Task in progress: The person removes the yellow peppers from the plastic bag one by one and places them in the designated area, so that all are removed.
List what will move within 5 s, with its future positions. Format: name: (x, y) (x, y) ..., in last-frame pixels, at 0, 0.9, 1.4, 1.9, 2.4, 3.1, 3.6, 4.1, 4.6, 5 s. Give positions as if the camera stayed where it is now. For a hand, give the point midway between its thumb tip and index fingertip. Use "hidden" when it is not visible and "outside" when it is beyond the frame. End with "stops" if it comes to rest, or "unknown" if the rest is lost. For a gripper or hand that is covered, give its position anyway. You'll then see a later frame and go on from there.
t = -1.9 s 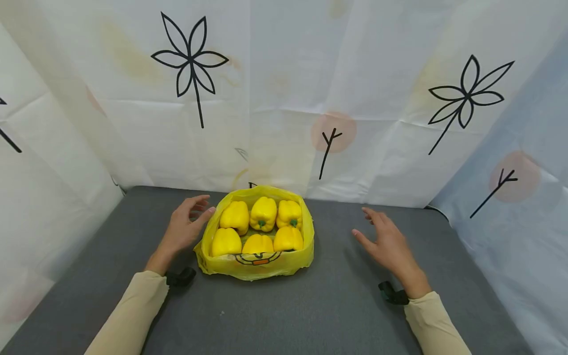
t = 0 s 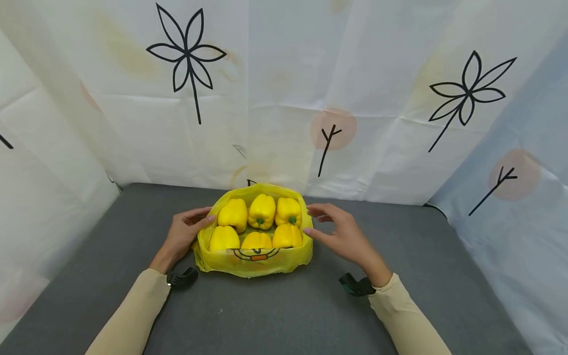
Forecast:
yellow bell pepper: (288, 237) (288, 237) (287, 238) (288, 239) (287, 239) (287, 240) (289, 231) (305, 210) (320, 196) (326, 200)
right hand: (304, 222) (283, 237) (282, 240) (282, 242) (282, 242) (281, 243) (284, 232) (300, 210) (317, 193) (325, 196)

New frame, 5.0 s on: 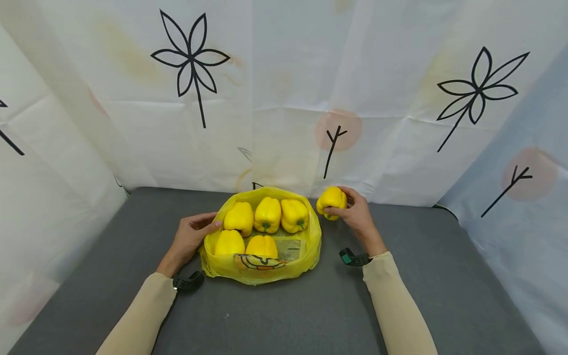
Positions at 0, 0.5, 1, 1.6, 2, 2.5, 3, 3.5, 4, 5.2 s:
right hand: (331, 198) (335, 203) (335, 205) (335, 202) (335, 202) (335, 201) (340, 196) (333, 192) (303, 206) (262, 247)

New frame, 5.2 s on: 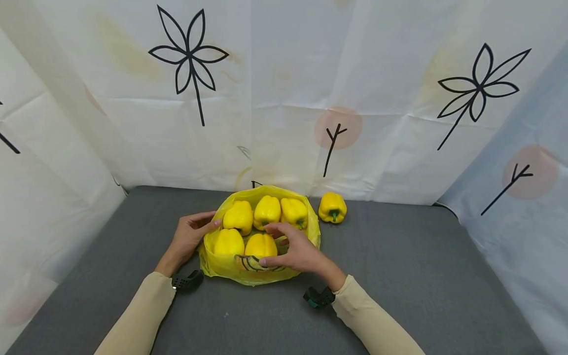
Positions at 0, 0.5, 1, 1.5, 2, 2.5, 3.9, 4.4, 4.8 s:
yellow bell pepper: (261, 247) (261, 247) (261, 250) (261, 250) (264, 242) (272, 230) (328, 198) (347, 195) (367, 192)
right hand: (262, 246) (260, 247) (259, 249) (257, 250) (260, 242) (268, 229) (325, 198) (347, 192) (368, 188)

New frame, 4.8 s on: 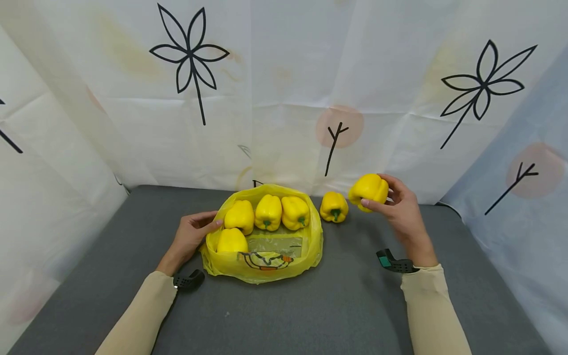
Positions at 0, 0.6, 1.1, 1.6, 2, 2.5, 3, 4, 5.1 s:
yellow bell pepper: (369, 191) (380, 196) (372, 206) (366, 211) stops
right hand: (370, 187) (383, 191) (375, 200) (369, 205) (367, 205) (366, 204) (365, 204) (369, 201) (370, 187)

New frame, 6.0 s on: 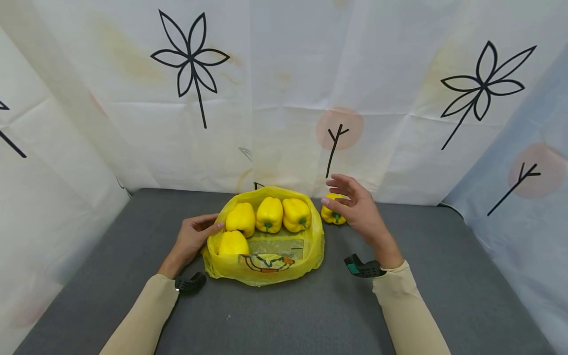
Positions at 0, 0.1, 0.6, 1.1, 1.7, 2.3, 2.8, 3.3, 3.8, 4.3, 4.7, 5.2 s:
right hand: (327, 189) (320, 189) (294, 189) (281, 197) (258, 213) (238, 223) (235, 231) (232, 239) (229, 246) (233, 250) (230, 250) (234, 235)

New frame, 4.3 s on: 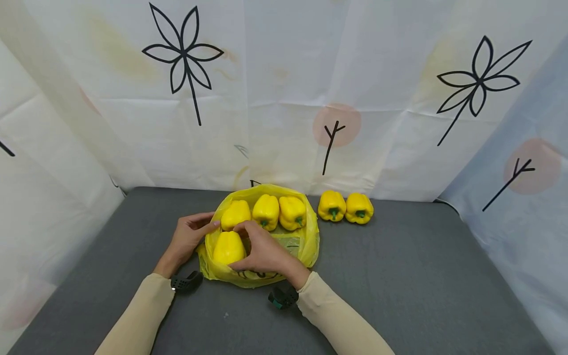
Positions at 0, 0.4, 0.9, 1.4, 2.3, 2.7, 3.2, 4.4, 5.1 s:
yellow bell pepper: (229, 248) (229, 249) (233, 234) (239, 221) (277, 212) (292, 210) (308, 205) (358, 189) (376, 185)
right hand: (229, 249) (226, 249) (230, 234) (237, 220) (277, 211) (293, 209) (310, 204) (363, 184) (382, 181)

